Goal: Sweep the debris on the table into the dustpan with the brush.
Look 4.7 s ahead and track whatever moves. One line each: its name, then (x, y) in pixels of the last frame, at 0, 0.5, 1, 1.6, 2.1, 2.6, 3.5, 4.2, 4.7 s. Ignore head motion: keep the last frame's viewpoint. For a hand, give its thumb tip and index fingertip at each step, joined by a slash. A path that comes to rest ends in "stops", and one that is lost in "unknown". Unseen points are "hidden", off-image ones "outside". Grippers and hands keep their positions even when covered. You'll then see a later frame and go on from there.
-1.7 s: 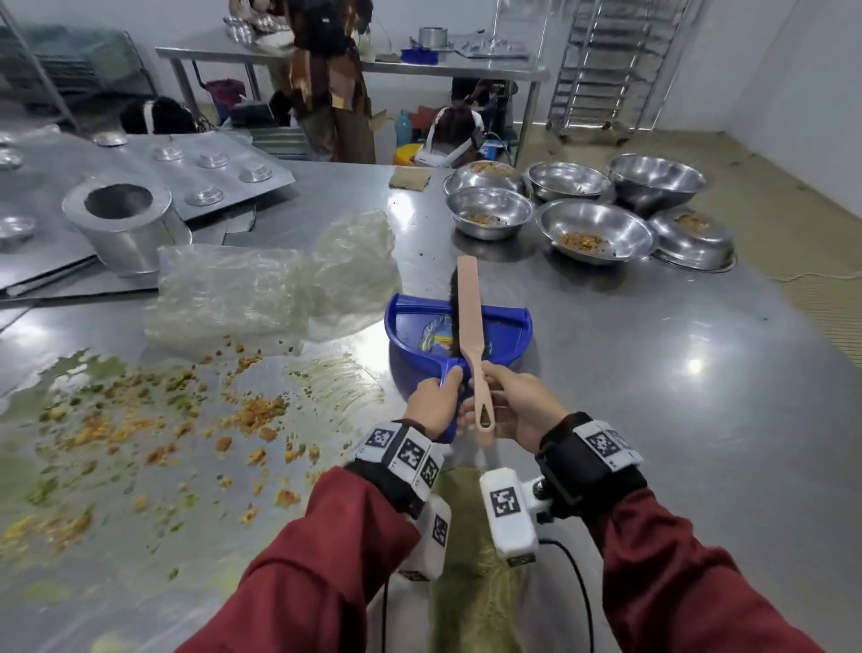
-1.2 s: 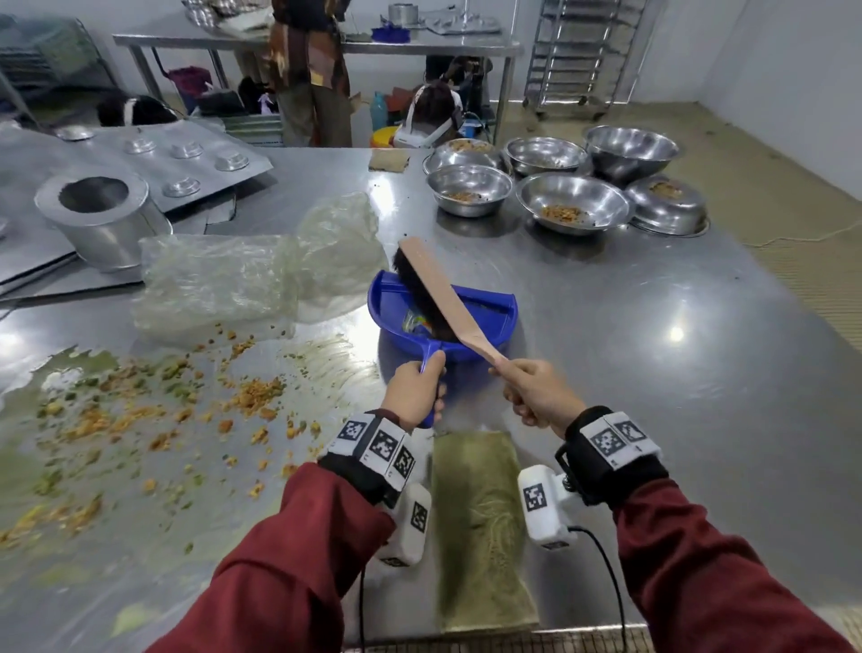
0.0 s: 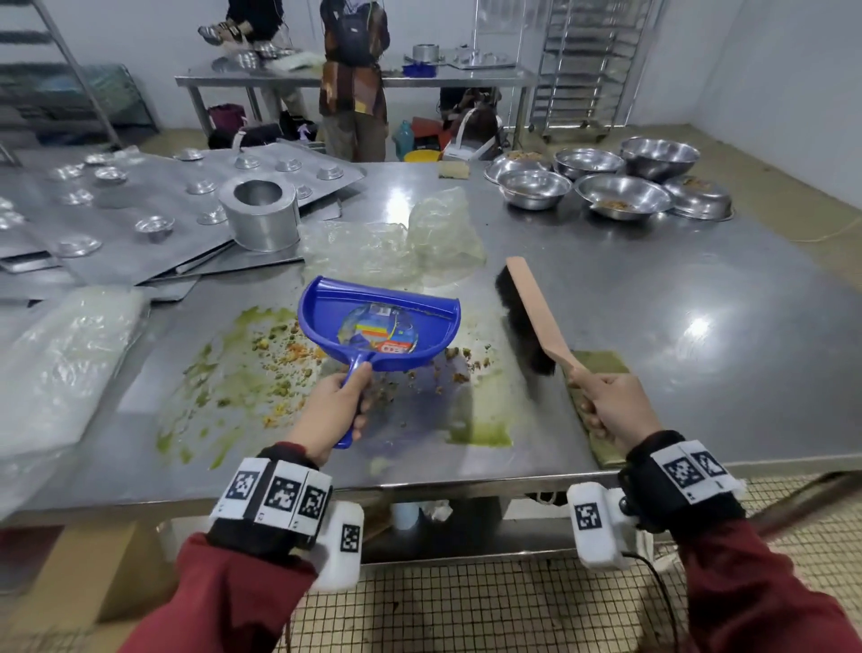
peach hand brush with black bristles: (536, 320) (447, 342) (514, 318) (511, 313) (435, 301) (434, 285) (389, 281) (337, 279) (330, 311)
blue plastic dustpan: (376, 330) (319, 348) (311, 352) (293, 347) (268, 342) (276, 329) (246, 339) (198, 336) (159, 317)
orange and green food crumbs: (296, 361) (296, 361) (296, 361) (296, 361) (296, 361) (296, 361) (379, 355) (359, 355) (348, 366)
left hand: (369, 360)/(372, 389) (312, 379)/(321, 407) (302, 382)/(314, 409) (284, 375)/(293, 402) (260, 372)/(271, 398) (269, 363)/(282, 385) (236, 372)/(255, 392) (182, 373)/(203, 393) (140, 355)/(159, 374)
right hand: (574, 370)/(571, 388) (488, 386)/(490, 400) (539, 363)/(538, 377) (531, 350)/(538, 368) (480, 337)/(482, 352) (467, 316)/(478, 334) (436, 303)/(460, 325) (386, 300)/(411, 313) (398, 328)/(418, 346)

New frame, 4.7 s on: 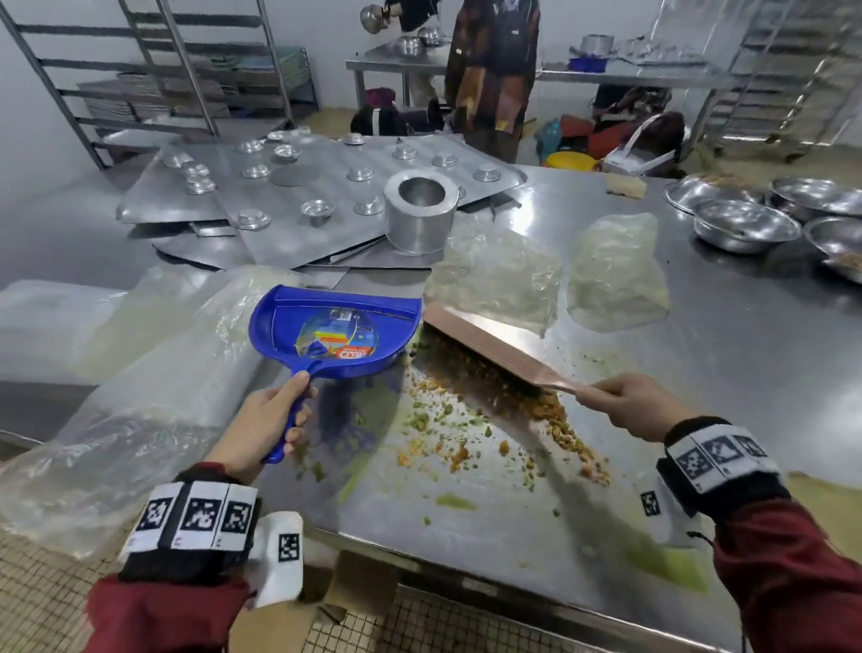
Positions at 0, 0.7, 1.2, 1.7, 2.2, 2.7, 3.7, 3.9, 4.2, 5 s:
peach hand brush with black bristles: (494, 351) (518, 382) (669, 417) (732, 484) (543, 450) (528, 396) (447, 412) (462, 430) (563, 408) (500, 497)
blue plastic dustpan: (333, 335) (341, 335) (383, 360) (380, 436) (302, 428) (251, 425) (198, 436) (201, 457) (228, 509) outside
orange and green food crumbs: (485, 404) (489, 428) (517, 436) (517, 436) (469, 429) (437, 438) (451, 445) (451, 463) stops
left hand: (306, 369)/(319, 393) (312, 365)/(322, 391) (358, 392)/(366, 418) (356, 477)/(367, 507) (273, 473)/(288, 504) (218, 468)/(234, 499) (171, 492)/(200, 514) (167, 518)/(200, 540) (180, 586)/(209, 609) outside
right hand: (575, 394)/(595, 421) (610, 450)/(617, 472) (715, 499)/(737, 548) (766, 575)/(789, 640) (566, 534)/(562, 577) (564, 458)/(576, 502) (540, 450)/(543, 460) (574, 462)/(575, 471) (632, 467)/(664, 513) (558, 571)/(584, 634)

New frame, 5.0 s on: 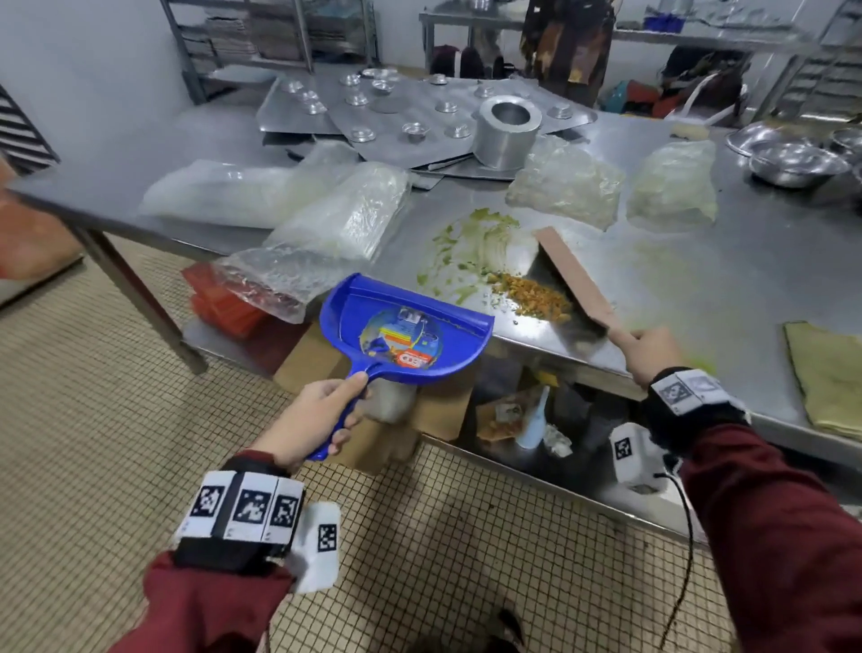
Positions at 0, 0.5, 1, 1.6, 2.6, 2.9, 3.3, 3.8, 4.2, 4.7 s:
peach hand brush with black bristles: (576, 283) (575, 283) (549, 282) (520, 299) (569, 227) (511, 258) (473, 311) (521, 248) (502, 289) (520, 219)
blue plastic dustpan: (400, 337) (381, 403) (470, 367) (480, 364) (480, 356) (466, 356) (464, 359) (464, 359) (465, 359) (456, 356)
orange and green food crumbs: (533, 296) (533, 296) (517, 297) (489, 316) (468, 368) (455, 366) (454, 369) (454, 370) (454, 371) (447, 368)
left hand: (366, 370)/(374, 396) (351, 429)/(355, 454) (446, 393)/(451, 413) (453, 393)/(458, 413) (454, 386)/(460, 405) (437, 391)/(446, 408) (434, 393)/(443, 409) (433, 393)/(441, 412) (433, 395)/(441, 413) (426, 392)/(433, 410)
right hand: (611, 331)/(625, 362) (606, 333)/(613, 360) (583, 338)/(590, 358) (587, 349)/(579, 362) (598, 267)/(612, 288) (566, 295)/(591, 313) (561, 333)/(551, 340) (576, 289)/(593, 316) (583, 312)/(592, 333) (550, 252)/(565, 269)

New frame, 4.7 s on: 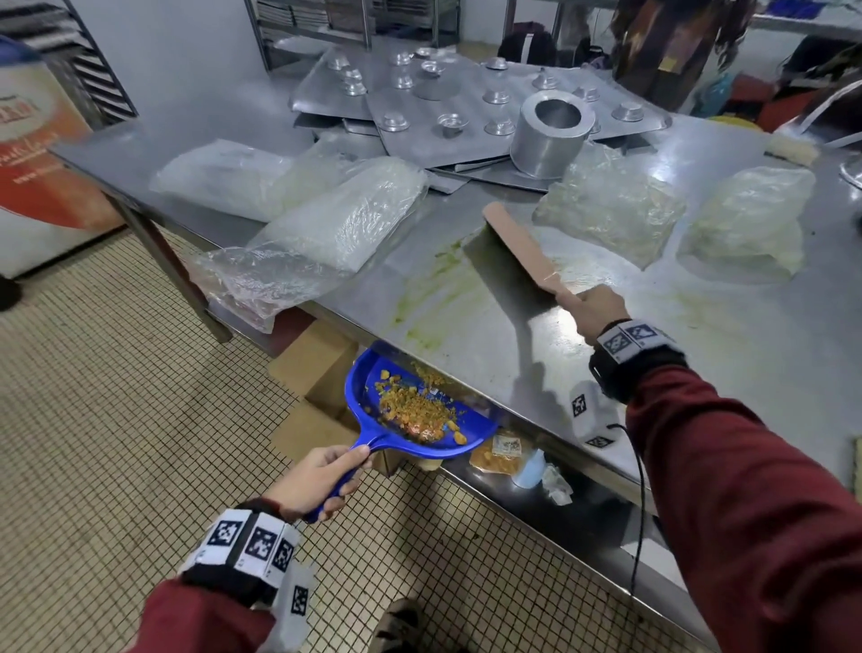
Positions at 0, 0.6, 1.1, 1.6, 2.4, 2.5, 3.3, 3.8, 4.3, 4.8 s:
peach hand brush with black bristles: (525, 252) (438, 354) (431, 384) (412, 407) (417, 408) (414, 394) (624, 339) (710, 317) (641, 297) (793, 342)
blue plastic dustpan: (414, 408) (409, 403) (413, 417) (411, 428) (420, 427) (421, 425) (473, 434) (476, 432) (478, 428) (487, 438)
orange and green food crumbs: (416, 409) (410, 405) (417, 416) (412, 431) (419, 432) (421, 428) (476, 432) (478, 430) (481, 426) (490, 434)
left hand: (367, 446)/(373, 467) (361, 444)/(367, 466) (370, 459)/(377, 479) (375, 464)/(380, 483) (380, 464)/(384, 483) (382, 464)/(385, 482) (419, 463)/(419, 485) (420, 453)/(415, 474) (425, 444)/(423, 466) (433, 449)/(430, 470)
right hand: (556, 296)/(570, 320) (533, 410)/(526, 413) (523, 457)/(530, 478) (503, 476)/(514, 481) (499, 462)/(509, 472) (506, 463)/(506, 474) (672, 414)/(707, 456) (727, 376)/(728, 414) (677, 358)/(703, 394) (815, 431)/(813, 484)

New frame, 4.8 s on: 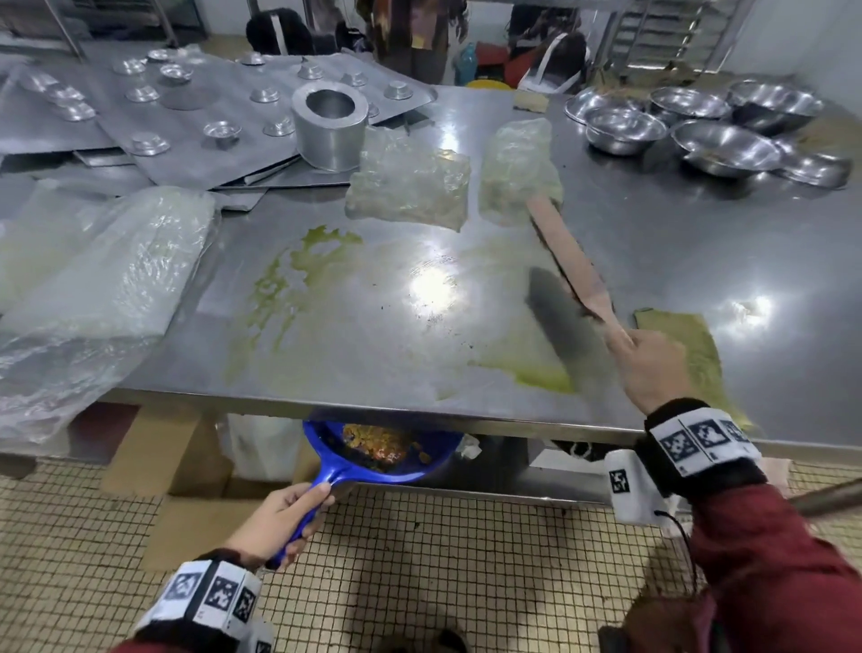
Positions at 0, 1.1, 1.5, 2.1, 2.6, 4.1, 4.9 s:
peach hand brush with black bristles: (572, 264) (417, 346) (450, 295) (472, 301) (383, 391) (331, 471) (373, 585)
blue plastic dustpan: (377, 447) (370, 462) (356, 457) (372, 460) (374, 460) (343, 511) (362, 629)
orange and green food crumbs: (379, 442) (370, 458) (355, 454) (374, 458) (376, 457) (345, 514) (362, 642)
left hand: (327, 485)/(333, 507) (311, 506)/(319, 528) (309, 518)/(319, 543) (336, 530)/(349, 546) (345, 529)/(359, 544) (311, 587)/(327, 605) outside
right hand: (607, 327)/(618, 367) (465, 410)/(479, 451) (508, 349)/(532, 387) (515, 355)/(532, 385) (461, 424)/(491, 457) (430, 483)/(463, 511) outside

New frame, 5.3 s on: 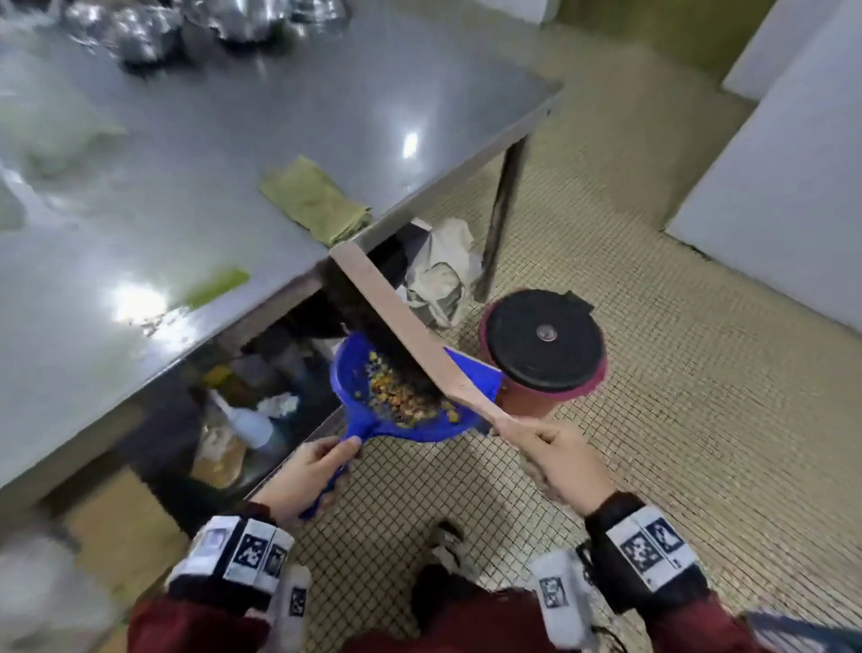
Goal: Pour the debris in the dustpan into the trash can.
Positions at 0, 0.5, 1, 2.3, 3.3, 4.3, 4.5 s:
peach hand brush with black bristles: (407, 330) (578, 220) (626, 175) (619, 116) (581, 136) (566, 291) (560, 315)
blue plastic dustpan: (405, 392) (528, 286) (557, 213) (568, 134) (538, 144) (554, 292) (552, 311)
orange and green food crumbs: (403, 394) (524, 293) (555, 229) (566, 152) (533, 162) (542, 283) (573, 305)
left hand: (356, 438)/(361, 460) (481, 309)/(477, 329) (512, 229)/(503, 244) (530, 157)/(524, 176) (503, 167)/(498, 190) (534, 290)/(523, 298) (532, 305)/(522, 311)
right hand: (502, 421)/(492, 441) (606, 317)/(589, 341) (613, 255)/(599, 296) (617, 191)/(597, 217) (585, 208)/(568, 218) (577, 335)/(564, 346) (573, 354)/(560, 367)

